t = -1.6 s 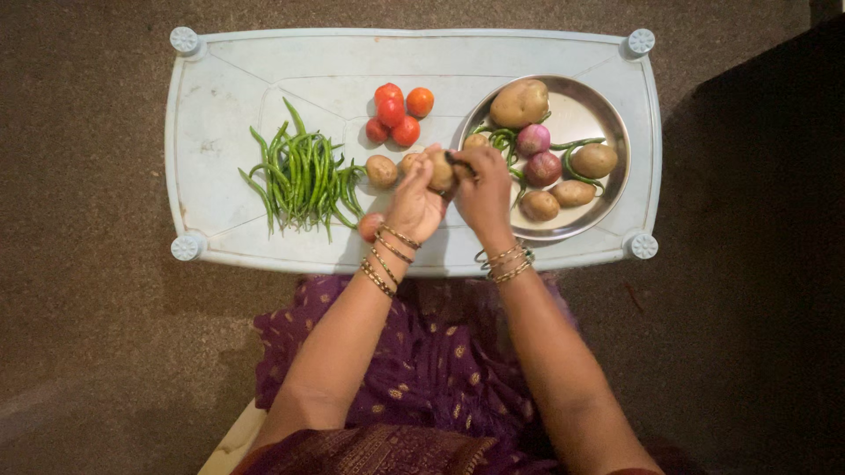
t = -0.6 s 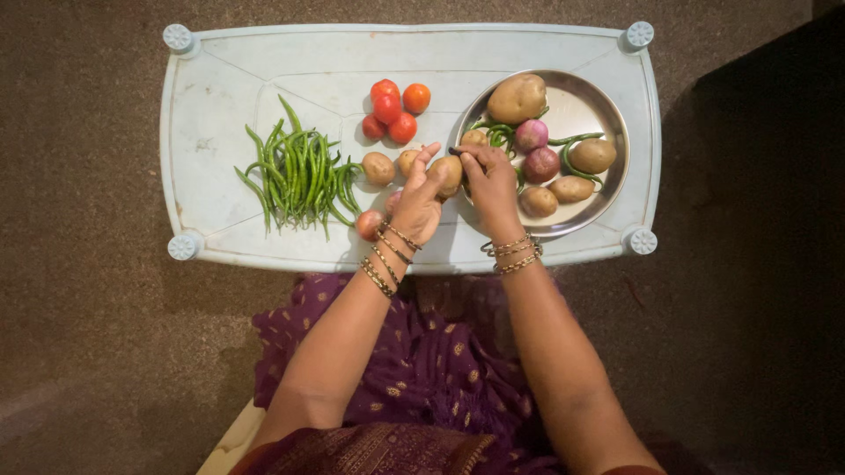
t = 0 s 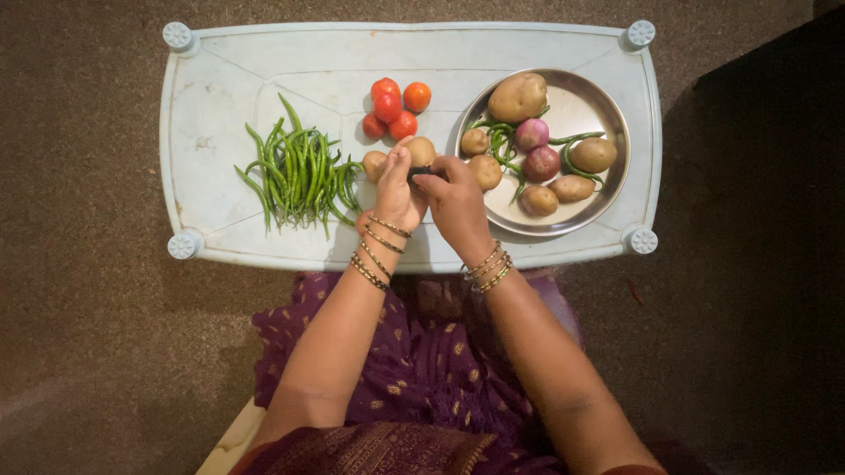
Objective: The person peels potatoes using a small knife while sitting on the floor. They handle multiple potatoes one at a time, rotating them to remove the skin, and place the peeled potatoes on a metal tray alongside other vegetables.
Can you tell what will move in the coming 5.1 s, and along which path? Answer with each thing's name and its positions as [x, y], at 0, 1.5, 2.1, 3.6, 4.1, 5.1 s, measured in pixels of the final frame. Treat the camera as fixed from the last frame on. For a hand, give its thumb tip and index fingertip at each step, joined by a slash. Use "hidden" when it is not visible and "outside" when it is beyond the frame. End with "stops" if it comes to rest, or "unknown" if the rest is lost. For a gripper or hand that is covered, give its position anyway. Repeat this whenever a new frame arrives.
brown potato: [417, 154] [420, 161] [431, 169] [417, 157] [424, 147] [422, 150]
small black peeling knife: [421, 173] [427, 178] [443, 150] [418, 162] [429, 153] [423, 156]
left hand: [401, 150]/[411, 139] [403, 151]/[413, 147] [418, 152]/[431, 144] [409, 142]/[416, 145] [405, 135]/[421, 130] [409, 136]/[424, 125]
right hand: [427, 188]/[418, 176] [433, 178]/[432, 171] [448, 159]/[449, 147] [426, 181]/[418, 164] [442, 162]/[436, 151] [425, 175]/[421, 160]

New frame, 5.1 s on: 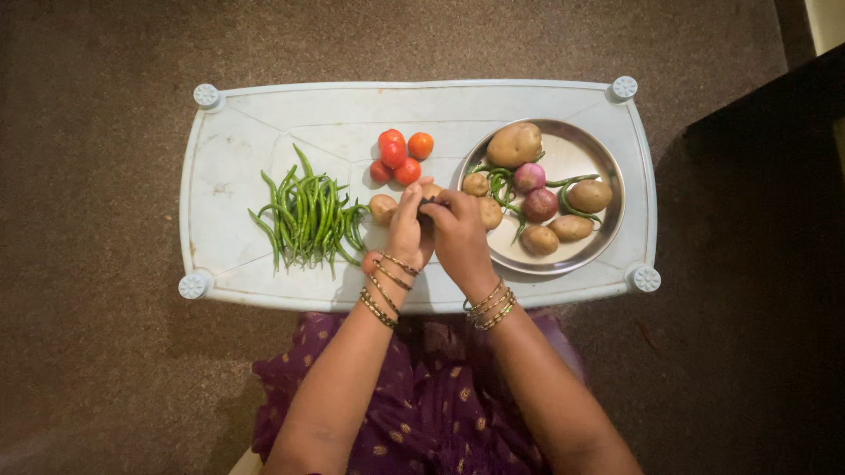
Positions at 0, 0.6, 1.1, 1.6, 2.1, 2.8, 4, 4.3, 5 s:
brown potato: [428, 199] [437, 213] [422, 199] [447, 211] [420, 197] [432, 200] [420, 200] [418, 200] [436, 217]
small black peeling knife: [428, 205] [442, 190] [434, 204] [464, 192] [423, 211] [432, 216] [422, 220] [419, 221] hidden
left hand: [415, 187]/[429, 178] [433, 197]/[432, 182] [408, 189]/[415, 176] [441, 199]/[448, 185] [407, 188]/[414, 176] [415, 189]/[432, 180] [409, 189]/[435, 185] [382, 185]/[417, 179] [421, 194]/[445, 189]
right hand: [430, 222]/[427, 208] [449, 199]/[445, 195] [439, 208]/[439, 205] [467, 199]/[467, 186] [434, 217]/[429, 204] [434, 214]/[433, 204] [427, 221]/[424, 211] [420, 234]/[413, 223] [441, 208]/[440, 201]

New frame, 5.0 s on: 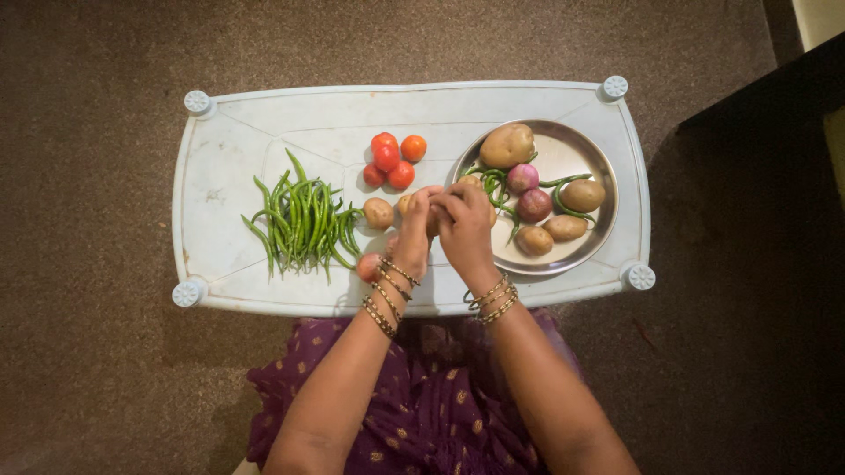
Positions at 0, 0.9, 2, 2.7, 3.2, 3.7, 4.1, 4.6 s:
brown potato: [432, 218] [432, 211] [433, 215] [429, 216] [408, 200] [446, 217] [418, 202] [434, 217]
small black peeling knife: hidden [448, 215] [450, 219] [430, 213] [413, 208] [457, 195] [417, 214] [426, 209]
left hand: [416, 195]/[440, 190] [435, 200]/[423, 183] [435, 206]/[424, 191] [418, 197]/[431, 191] [391, 184]/[406, 184] [440, 206]/[443, 195] [401, 190]/[411, 179] [422, 197]/[440, 192]
right hand: [436, 209]/[435, 202] [449, 200]/[444, 197] [449, 199]/[443, 204] [436, 210]/[432, 196] [419, 225]/[411, 212] [462, 201]/[458, 191] [424, 223]/[418, 215] [441, 210]/[434, 198]

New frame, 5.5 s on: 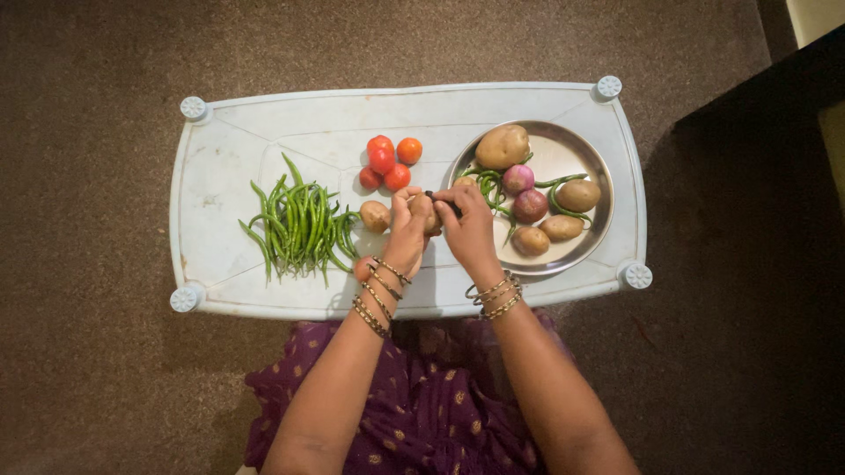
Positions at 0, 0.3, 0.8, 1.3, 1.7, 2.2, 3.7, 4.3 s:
brown potato: [424, 214] [413, 205] [437, 220] [415, 210] [410, 204] [441, 217] [446, 222] hidden
small black peeling knife: [438, 199] [414, 207] [447, 206] [412, 214] [411, 217] [448, 197] [454, 197] hidden
left hand: [422, 200]/[419, 192] [397, 193]/[407, 184] [436, 209]/[428, 195] [395, 197]/[411, 193] [393, 193]/[409, 189] [429, 205]/[438, 201] [435, 211]/[445, 198] [394, 194]/[428, 194]
right hand: [439, 204]/[438, 196] [416, 223]/[416, 211] [452, 195]/[443, 214] [420, 220]/[416, 206] [419, 221]/[414, 214] [456, 191]/[449, 193] [457, 200]/[456, 191] [415, 223]/[411, 214]

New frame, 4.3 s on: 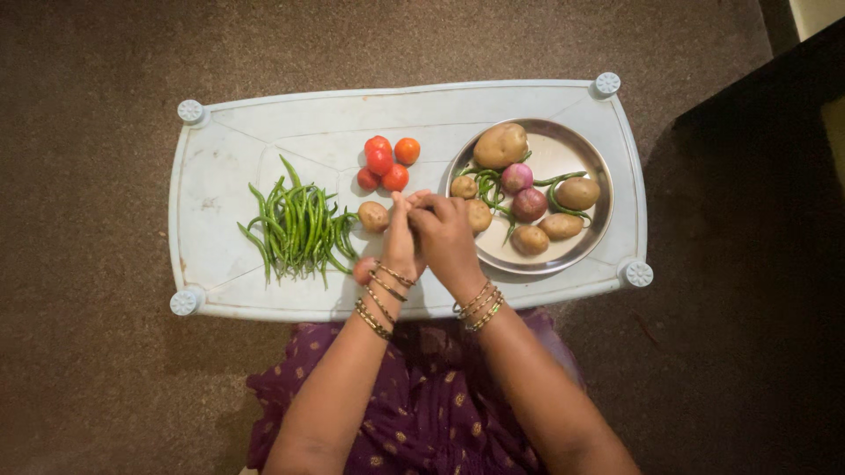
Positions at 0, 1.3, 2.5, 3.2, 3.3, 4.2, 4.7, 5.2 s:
brown potato: hidden [415, 201] [446, 223] [436, 220] [434, 220] [421, 204] [439, 217] [421, 205]
small black peeling knife: hidden [437, 217] [454, 197] hidden hidden [422, 215] [447, 194] [420, 214]
left hand: [393, 194]/[427, 192] [390, 193]/[417, 184] [438, 210]/[451, 201] [408, 199]/[436, 196] [418, 202]/[439, 196] [403, 193]/[416, 190] [431, 208]/[438, 198] [390, 193]/[422, 188]
right hand: [414, 222]/[410, 213] [437, 216]/[440, 210] [458, 198]/[456, 191] [428, 216]/[423, 207] [442, 208]/[439, 199] [431, 212]/[429, 204] [454, 197]/[453, 188] [417, 222]/[414, 213]

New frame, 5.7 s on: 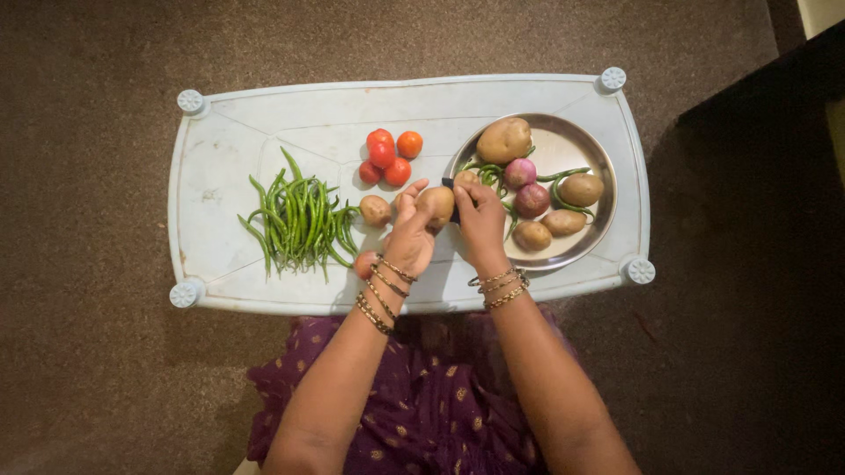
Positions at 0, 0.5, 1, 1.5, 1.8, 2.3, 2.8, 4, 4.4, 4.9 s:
brown potato: [437, 206] [412, 194] [426, 208] [431, 208] [407, 194] [436, 214] [428, 210] [442, 212] [427, 209] [417, 198]
small black peeling knife: [450, 185] [415, 215] [428, 201] [442, 187] [412, 217] [443, 196] [440, 188] [450, 186] [434, 192] [423, 211]
left hand: [426, 200]/[424, 183] [396, 187]/[407, 180] [412, 194]/[423, 187] [422, 196]/[426, 185] [389, 189]/[402, 177] [421, 195]/[432, 190] [425, 195]/[424, 186] [449, 209]/[440, 184] [421, 193]/[419, 178] [405, 189]/[408, 178]
right hand: [457, 190]/[456, 189] [417, 222]/[416, 211] [434, 202]/[429, 192] [446, 193]/[447, 191] [411, 223]/[413, 214] [442, 196]/[441, 189] [444, 197]/[446, 193] [458, 190]/[450, 190] [442, 202]/[441, 192] [419, 217]/[423, 207]

